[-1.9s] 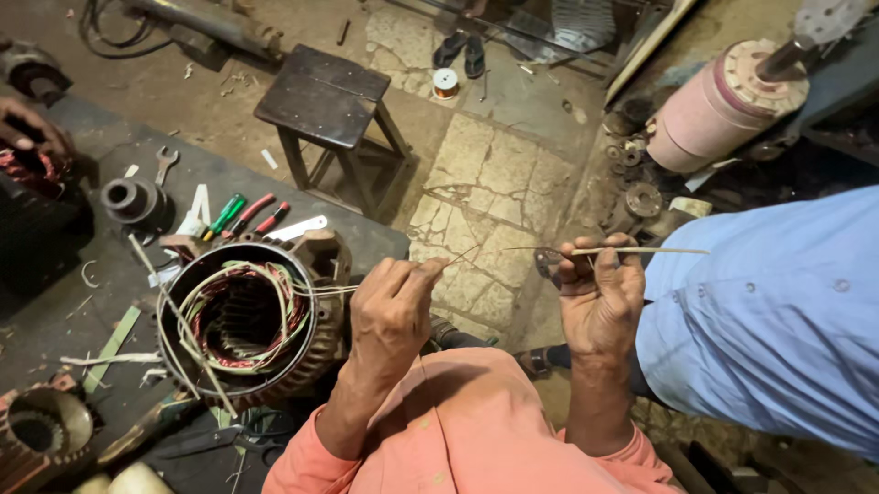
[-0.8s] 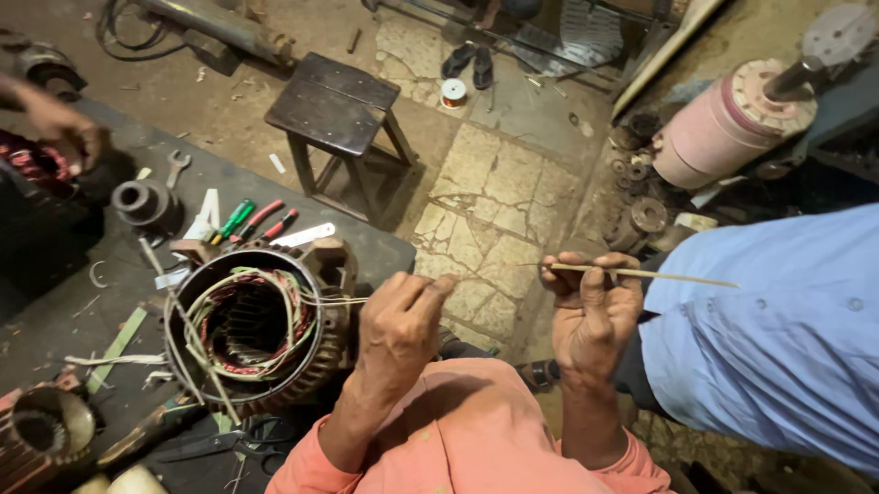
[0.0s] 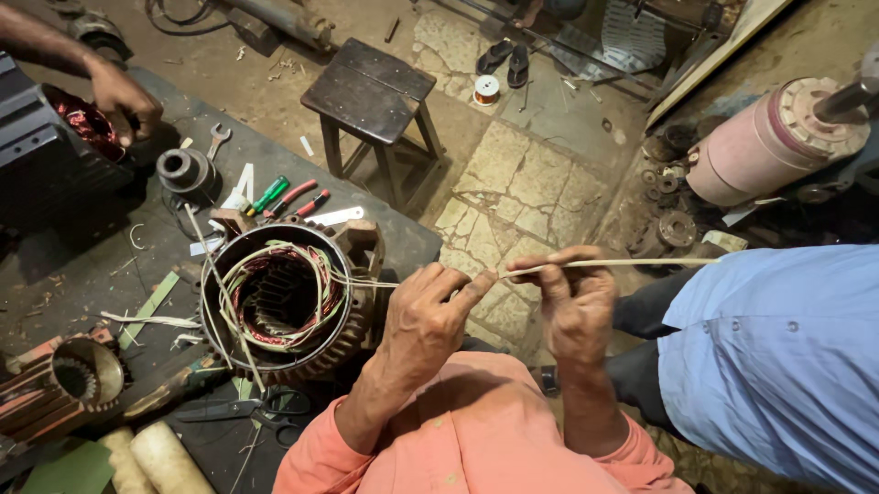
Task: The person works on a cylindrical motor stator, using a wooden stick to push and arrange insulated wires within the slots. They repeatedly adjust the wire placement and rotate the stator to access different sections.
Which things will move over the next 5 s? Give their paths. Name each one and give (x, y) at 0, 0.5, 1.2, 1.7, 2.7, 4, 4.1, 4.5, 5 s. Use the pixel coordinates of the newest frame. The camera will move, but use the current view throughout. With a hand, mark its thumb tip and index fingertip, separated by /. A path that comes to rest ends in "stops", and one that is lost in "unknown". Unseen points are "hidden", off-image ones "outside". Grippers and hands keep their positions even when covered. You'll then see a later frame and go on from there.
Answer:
thin cream insulating sleeve: (608, 262) (577, 266) (554, 259) (559, 254) (550, 246) (545, 254) (546, 255) (532, 240) (533, 228)
thin copper lead wire: (494, 277) (469, 280) (449, 269) (448, 271) (445, 272) (429, 263) (429, 263) stops
left hand: (460, 298)/(493, 269) (454, 287)/(463, 272) (431, 276)/(438, 266) (436, 278)/(439, 266) (434, 280)/(439, 267) (413, 276)/(420, 258) stops
right hand: (547, 266)/(554, 258) (511, 273)/(514, 265) (498, 265)/(501, 257) (493, 263)/(493, 256) (482, 264)/(480, 258) (482, 266)/(478, 253) (478, 266)/(473, 254) (459, 258)/(459, 250) (461, 260)/(457, 251)

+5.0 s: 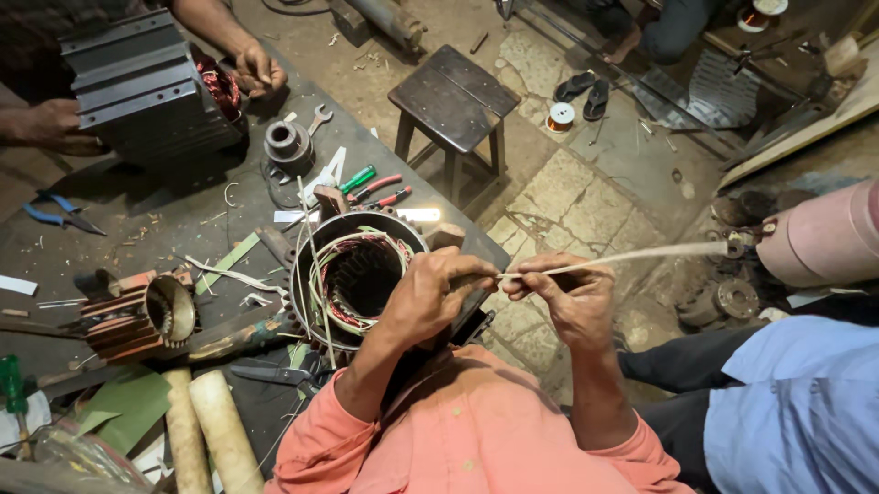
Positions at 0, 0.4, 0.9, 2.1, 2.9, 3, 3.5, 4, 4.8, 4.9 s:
thin cream insulating sleeve: (611, 258) (607, 273) (590, 265) (572, 249) (568, 258) (565, 256) (560, 260) stops
thin copper lead wire: (497, 277) (491, 272) (488, 267) (480, 264) (469, 258) (468, 258) stops
left hand: (487, 282)/(492, 268) (485, 276)/(484, 265) (481, 273)/(481, 261) (477, 269)/(474, 256) (467, 264)/(465, 255) (465, 265)/(463, 255) (464, 264)/(461, 253) (463, 265)/(459, 252) stops
right hand: (532, 277)/(529, 268) (530, 278)/(526, 266) (514, 268)/(514, 260) (501, 253)/(502, 261) (511, 261)/(504, 251) (511, 259)/(505, 253) (509, 261)/(502, 249) (495, 255)/(493, 257) (510, 259)/(506, 252) (508, 257)/(505, 256)

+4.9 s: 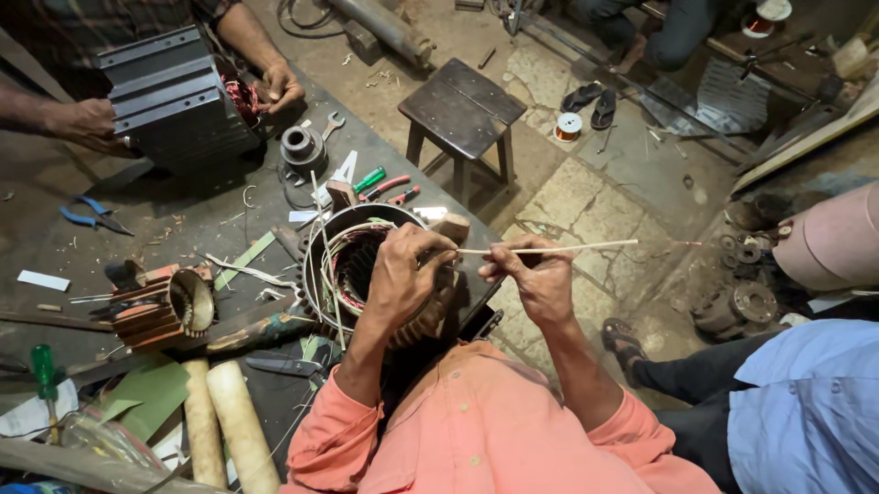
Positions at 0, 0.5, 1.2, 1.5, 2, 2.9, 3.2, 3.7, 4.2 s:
thin cream insulating sleeve: (547, 250) (548, 249) (541, 250) (543, 244) (540, 244) (477, 268) (480, 264) (487, 283) (485, 286)
thin copper lead wire: (455, 250) (458, 249) (453, 250) (456, 248) (454, 248) (579, 306) (644, 336) (639, 369) (634, 372)
left hand: (451, 254)/(450, 247) (448, 253)/(449, 246) (448, 253)/(447, 245) (445, 253)/(448, 245) (445, 252)/(447, 245) (582, 288)/(609, 258) (604, 332)/(617, 301) (593, 378)/(606, 356) (596, 373)/(600, 346)
right hand: (501, 251)/(498, 250) (486, 254)/(483, 242) (485, 250)/(480, 242) (482, 244)/(483, 250) (475, 247)/(471, 244) (454, 274)/(457, 250) (523, 280)/(508, 269) (503, 301)/(514, 284) (538, 312)/(523, 294)

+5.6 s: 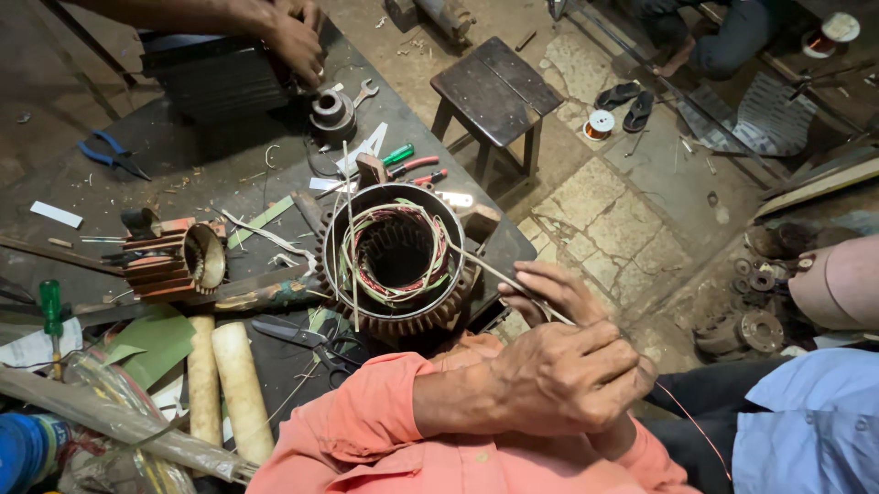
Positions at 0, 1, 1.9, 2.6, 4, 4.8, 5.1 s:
thin cream insulating sleeve: (514, 284) (513, 284) (502, 287) (496, 277) stops
thin copper lead wire: (669, 394) (658, 391) (592, 349) (575, 341) (572, 358) (604, 378) (556, 355)
left hand: (625, 383)/(634, 366) (617, 398)/(623, 379) (607, 450)/(651, 429) (507, 292)/(521, 292) (505, 281)/(517, 287) stops
right hand: (522, 309)/(526, 280) (505, 293)/(523, 280) (496, 294)/(508, 278) (545, 323)/(548, 319) (548, 336)/(546, 333) (558, 342)/(542, 332) (543, 355)/(541, 337)

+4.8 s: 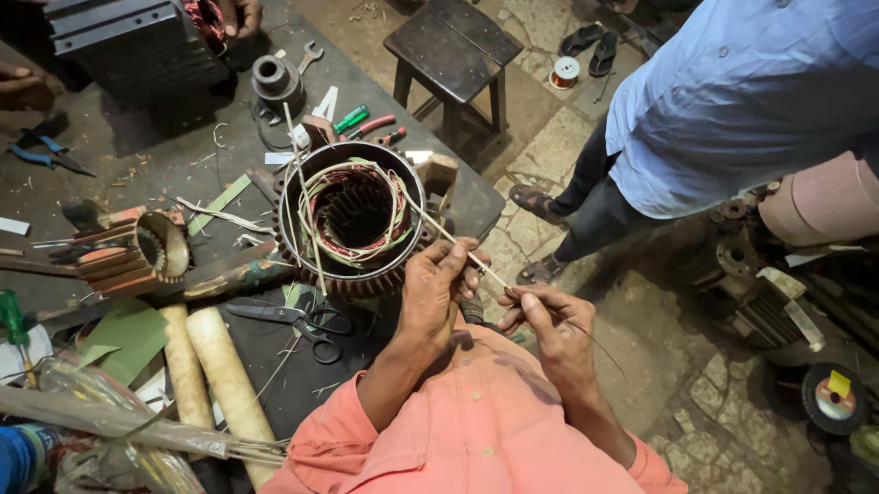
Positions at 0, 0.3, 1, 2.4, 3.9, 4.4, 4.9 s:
thin cream insulating sleeve: (463, 250) (458, 245) hidden (438, 221) (424, 163) (439, 156) (407, 209)
thin copper lead wire: (574, 327) (525, 311) hidden hidden hidden hidden hidden
left hand: (461, 246)/(474, 244) (465, 250)/(475, 248) (460, 269)/(450, 249) (432, 323)/(427, 323) (448, 267)/(432, 258) (445, 272)/(438, 269) (413, 249)/(410, 231)
right hand: (527, 298)/(511, 290) (512, 312)/(509, 295) (464, 253)/(424, 243) (457, 301)/(429, 301) (464, 153)/(441, 146) (478, 177)/(450, 166) (437, 198)/(435, 192)

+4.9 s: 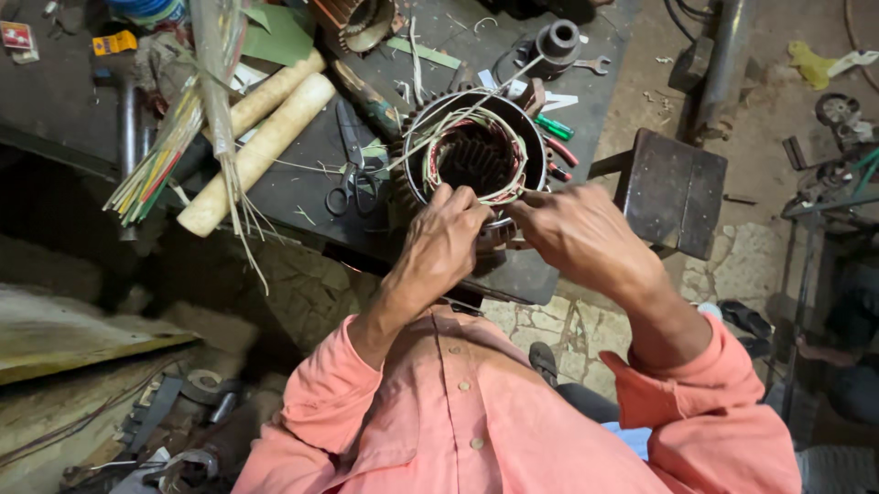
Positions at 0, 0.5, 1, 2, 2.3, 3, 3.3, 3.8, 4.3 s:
thin cream insulating sleeve: (503, 206) (471, 199) (471, 201) (503, 203) (495, 198) (507, 190) (502, 197) (498, 197) (493, 197)
left hand: (468, 229)/(483, 219) (444, 227)/(453, 217) (475, 275)/(464, 249) (462, 264)/(463, 260) (447, 275)/(442, 277) (459, 295)/(456, 304) (451, 304)/(451, 302) (423, 269)/(418, 264) (476, 231)/(483, 206)
right hand: (527, 228)/(532, 223) (506, 223)/(519, 213) (500, 231)/(502, 216) (528, 217)/(511, 201) (524, 238)/(504, 218) (527, 202)/(528, 184) (521, 204)/(528, 188) (510, 220)/(510, 198) (516, 220)/(517, 199)

